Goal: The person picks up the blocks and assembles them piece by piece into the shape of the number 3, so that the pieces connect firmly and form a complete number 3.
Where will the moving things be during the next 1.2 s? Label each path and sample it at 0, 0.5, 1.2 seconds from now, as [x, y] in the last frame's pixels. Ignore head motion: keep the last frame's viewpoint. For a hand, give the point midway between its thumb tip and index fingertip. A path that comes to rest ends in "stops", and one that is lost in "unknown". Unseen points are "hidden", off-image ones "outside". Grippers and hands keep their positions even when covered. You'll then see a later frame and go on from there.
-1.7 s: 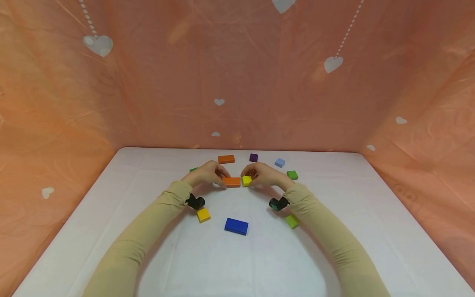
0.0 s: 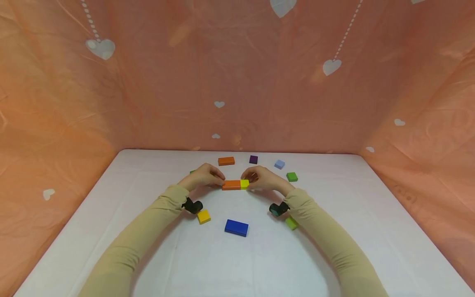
right hand: [241, 184] [245, 176] [274, 160]

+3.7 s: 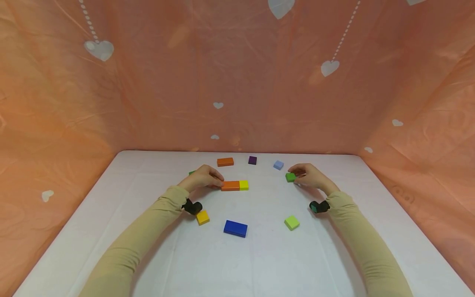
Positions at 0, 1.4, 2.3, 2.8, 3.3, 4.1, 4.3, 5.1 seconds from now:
green square block: [290, 177] [275, 170] [255, 170] [251, 174] [250, 176] stops
right hand: [290, 177] [273, 171] [253, 171] [249, 175] [247, 177] [246, 178] [247, 175] [268, 157]

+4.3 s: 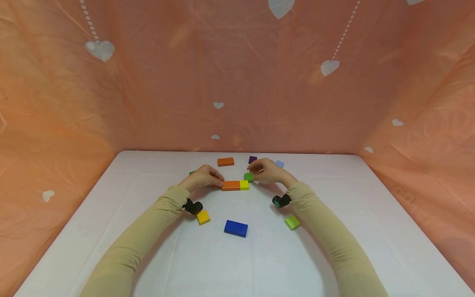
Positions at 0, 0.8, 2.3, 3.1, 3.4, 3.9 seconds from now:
right hand: [247, 174] [268, 157] [277, 163] stops

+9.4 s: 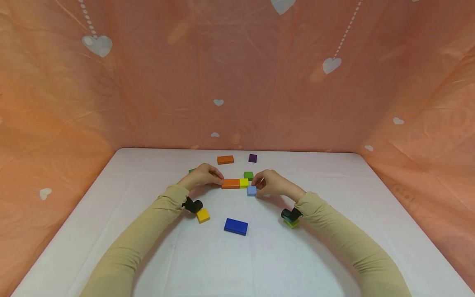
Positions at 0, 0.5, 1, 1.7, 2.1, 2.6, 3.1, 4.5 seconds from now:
lime green square block: [292, 225] [292, 225] [292, 225] [292, 225] [292, 225] [292, 221] [292, 220] [259, 200]
right hand: [251, 192] [251, 191] [253, 189] [276, 195] [287, 209] [289, 219] [288, 221] [255, 201]

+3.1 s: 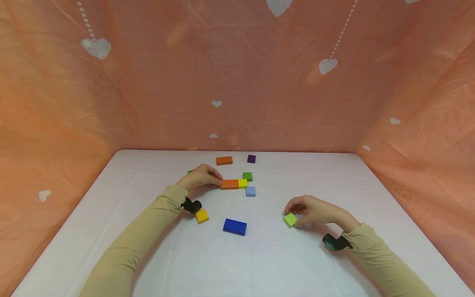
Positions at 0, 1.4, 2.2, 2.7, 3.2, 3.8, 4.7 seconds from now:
lime green square block: [290, 219] [257, 200] [250, 203] stops
right hand: [287, 221] [253, 202] [246, 204] [246, 205] [246, 204] [248, 201] [248, 198]

